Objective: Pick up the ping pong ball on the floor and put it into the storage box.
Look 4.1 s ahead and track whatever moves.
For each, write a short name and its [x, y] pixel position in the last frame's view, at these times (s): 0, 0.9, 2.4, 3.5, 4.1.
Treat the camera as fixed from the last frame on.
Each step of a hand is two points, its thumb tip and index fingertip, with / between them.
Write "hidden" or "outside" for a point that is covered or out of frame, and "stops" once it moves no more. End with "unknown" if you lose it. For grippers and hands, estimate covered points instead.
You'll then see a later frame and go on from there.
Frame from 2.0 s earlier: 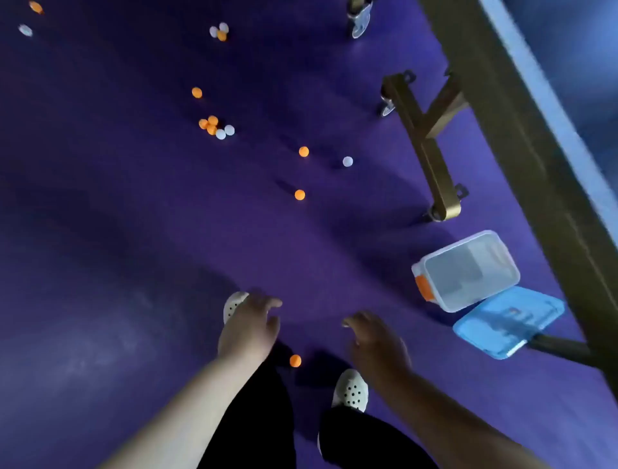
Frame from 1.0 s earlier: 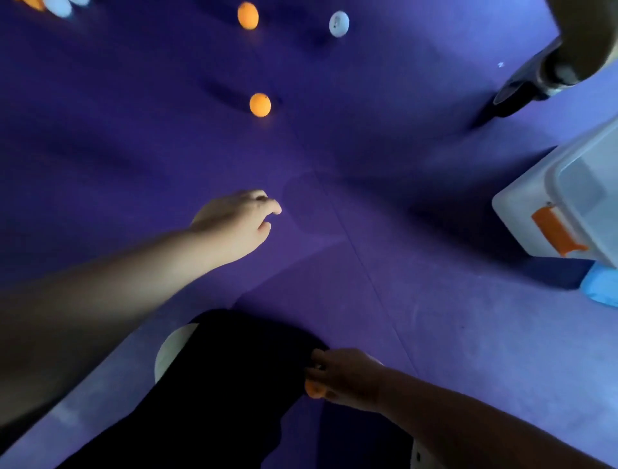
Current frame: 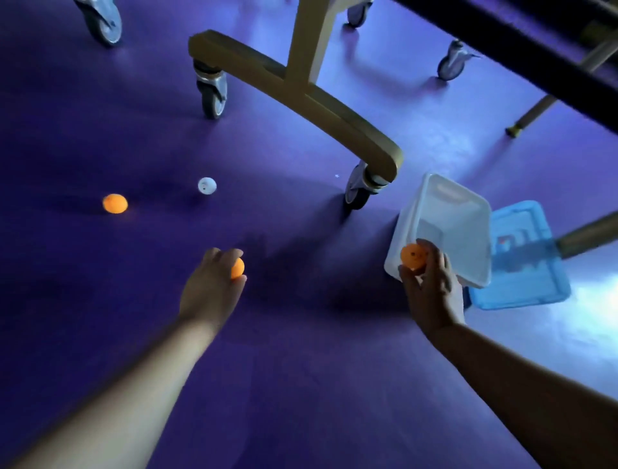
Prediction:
translucent storage box with orange latches: [442, 232] [417, 260] [13, 268] [28, 242] outside
orange ping pong ball: [414, 256] [438, 260] hidden hidden hidden
orange ping pong ball: [235, 268] [360, 257] hidden hidden hidden
left hand: [240, 275]/[238, 250] [371, 274]/[376, 243] outside outside outside
right hand: [400, 267]/[414, 244] [419, 316]/[432, 313] outside [182, 189]/[178, 178] [76, 193]/[88, 191]

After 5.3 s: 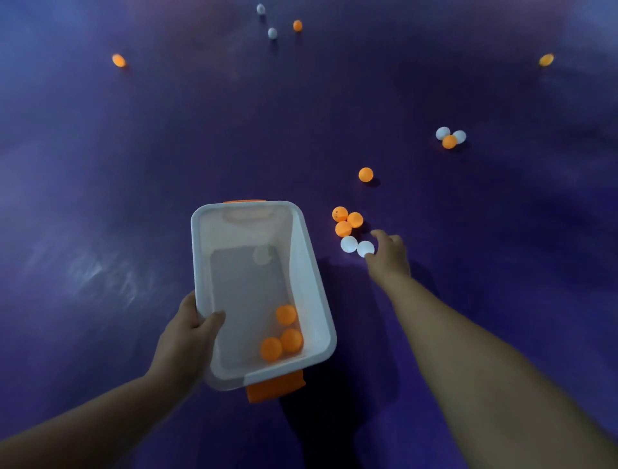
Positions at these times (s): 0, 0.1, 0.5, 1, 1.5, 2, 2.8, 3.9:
translucent storage box with orange latches: [262, 294] [259, 289] [245, 288] [241, 286] [249, 274] [250, 242] [249, 138] [258, 166]
white ping pong ball: [263, 255] [256, 255] [265, 271] [265, 282] [268, 280] [273, 245] [260, 105] hidden
white ping pong ball: [366, 249] [366, 249] [381, 256] [321, 280] [241, 312] hidden hidden hidden
white ping pong ball: [349, 244] [349, 244] [349, 244] [351, 249] [298, 243] hidden hidden hidden
left hand: [224, 311]/[216, 298] [214, 309]/[211, 297] [215, 307]/[199, 295] [203, 309]/[193, 294] [202, 292]/[196, 286] [209, 252]/[199, 256] [215, 143]/[205, 153] [217, 166]/[211, 165]
right hand: [371, 253]/[374, 232] [366, 254]/[371, 229] [372, 260]/[382, 251] [343, 246]/[355, 247] [286, 258]/[291, 223] [368, 269]/[368, 258] [371, 169]/[364, 176] [317, 161]/[319, 147]

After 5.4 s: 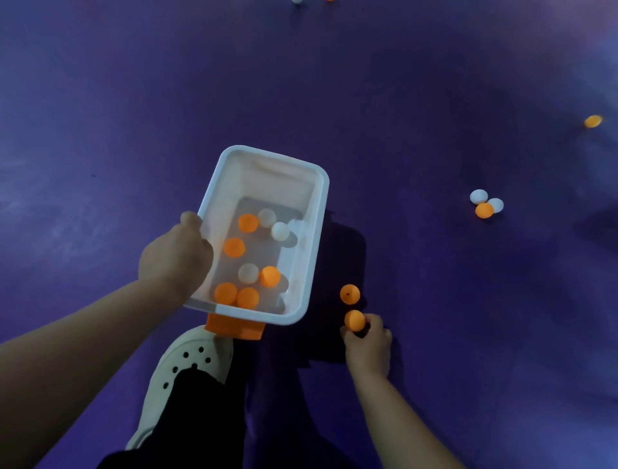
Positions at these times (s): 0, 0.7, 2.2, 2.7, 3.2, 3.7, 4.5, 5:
translucent storage box with orange latches: [261, 235] [259, 236] [398, 124] [408, 125] [439, 132] [432, 136] stops
orange ping pong ball: [484, 210] [484, 210] [484, 210] [484, 210] [484, 210] [493, 192] hidden hidden
white ping pong ball: [495, 205] [495, 205] [495, 205] [495, 205] [495, 205] [495, 205] [493, 204] [501, 157]
left hand: [196, 234]/[192, 230] [193, 234]/[191, 231] [361, 123]/[359, 117] [368, 114]/[370, 116] [403, 118]/[404, 116] [396, 117]/[394, 119] stops
right hand: [346, 323]/[359, 317] [343, 301]/[347, 274] [447, 130]/[440, 122] [564, 116]/[554, 102] [502, 197]/[510, 212] [502, 178]/[498, 188] [496, 202]/[502, 184] [501, 140]/[516, 136]

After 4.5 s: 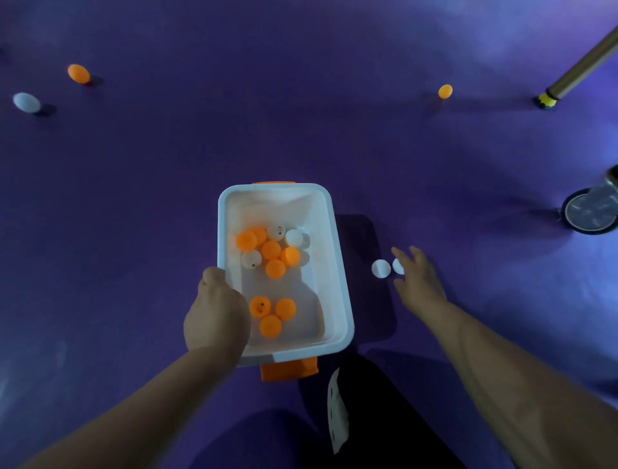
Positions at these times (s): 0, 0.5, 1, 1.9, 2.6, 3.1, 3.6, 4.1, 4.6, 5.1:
translucent storage box with orange latches: [284, 274] [284, 272] [285, 271] [256, 239] outside [112, 22] [135, 33] [116, 31] [127, 40] [115, 33]
white ping pong ball: [399, 266] [380, 251] [272, 301] hidden hidden hidden hidden hidden hidden hidden
white ping pong ball: [27, 103] [27, 103] [27, 103] [27, 103] [27, 103] [27, 103] [19, 95] [78, 19] hidden hidden
orange ping pong ball: [79, 73] [79, 73] [79, 73] [79, 73] [79, 73] [79, 73] [79, 73] [79, 73] [65, 39] outside
left hand: [220, 287]/[220, 282] [219, 286]/[220, 281] [220, 285]/[223, 283] [195, 258]/[194, 260] outside [52, 14]/[37, 14] [23, 63]/[15, 53] outside [69, 60]/[80, 49] outside
right hand: [400, 279]/[397, 249] [368, 253]/[384, 234] [378, 266]/[385, 241] [311, 196]/[316, 170] [218, 27]/[220, 25] [165, 44]/[167, 44] [170, 32]/[173, 34] [151, 31]/[151, 31] [161, 40]/[162, 42] [147, 31]/[147, 35]

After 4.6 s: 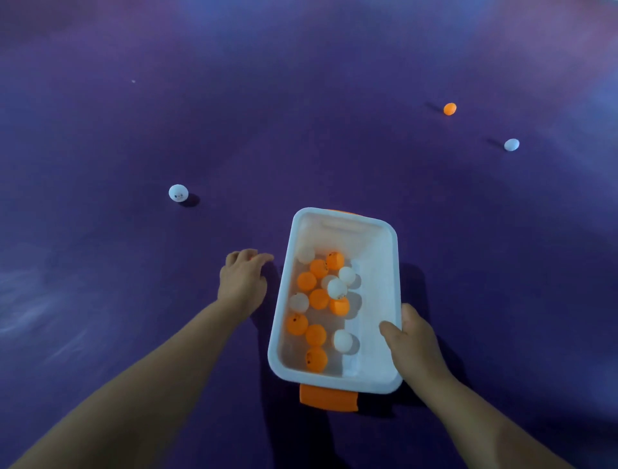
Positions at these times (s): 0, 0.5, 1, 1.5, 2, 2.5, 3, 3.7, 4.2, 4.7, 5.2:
translucent storage box with orange latches: [336, 300] [327, 294] [263, 242] [258, 224] [252, 224] [74, 255] outside outside [173, 245] [446, 299] outside
orange ping pong ball: [258, 252] [272, 236] hidden hidden hidden hidden hidden hidden hidden hidden hidden
white ping pong ball: [179, 193] [179, 193] [179, 193] [169, 195] [220, 209] [67, 313] hidden hidden hidden hidden hidden
left hand: [253, 274]/[268, 255] [279, 240]/[271, 221] [184, 197]/[183, 188] [162, 203]/[170, 193] [205, 204]/[194, 173] outside outside outside [120, 258]/[113, 244] [400, 284]/[395, 284] outside/[609, 323]
right hand: [382, 324]/[382, 325] [371, 313]/[369, 318] [305, 253]/[303, 258] [301, 236]/[297, 239] [292, 235]/[288, 236] [128, 249]/[119, 249] outside [40, 259]/[28, 264] [228, 254]/[217, 253] [482, 335]/[477, 330] outside

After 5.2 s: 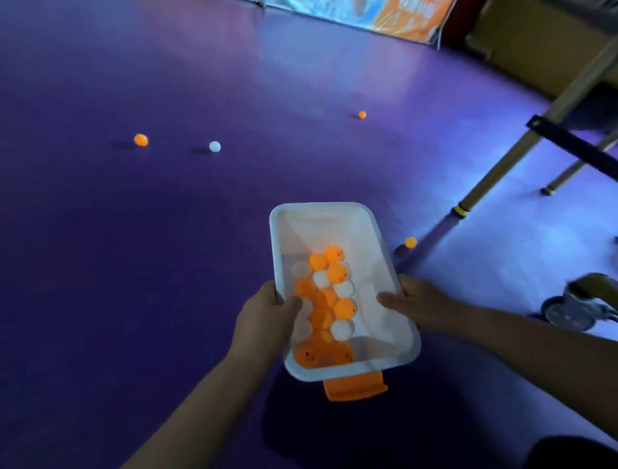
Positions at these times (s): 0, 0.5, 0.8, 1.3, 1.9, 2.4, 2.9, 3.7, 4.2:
translucent storage box with orange latches: [340, 290] [350, 253] [345, 226] [342, 209] [332, 193] [307, 82] [286, 90] [261, 123] [246, 122]
yellow-orange ping pong ball: [410, 242] [410, 242] [410, 242] [408, 238] [353, 166] [298, 107] [277, 113] [244, 129] [230, 128]
white ping pong ball: [214, 147] [214, 147] [214, 147] [214, 147] [214, 147] hidden hidden [215, 144] [214, 104]
left hand: [298, 294]/[294, 295] [317, 251]/[313, 259] [320, 225]/[316, 228] [321, 215]/[324, 215] [312, 200]/[313, 200] [286, 76]/[284, 84] [266, 79]/[262, 86] [218, 131]/[214, 126] [222, 91]/[215, 87]
right hand: [374, 293]/[374, 292] [383, 245]/[393, 258] [388, 240]/[394, 249] [410, 241]/[407, 233] [347, 148]/[345, 157] [326, 83]/[327, 84] [310, 97]/[309, 96] [279, 122]/[281, 122] [264, 122]/[266, 119]

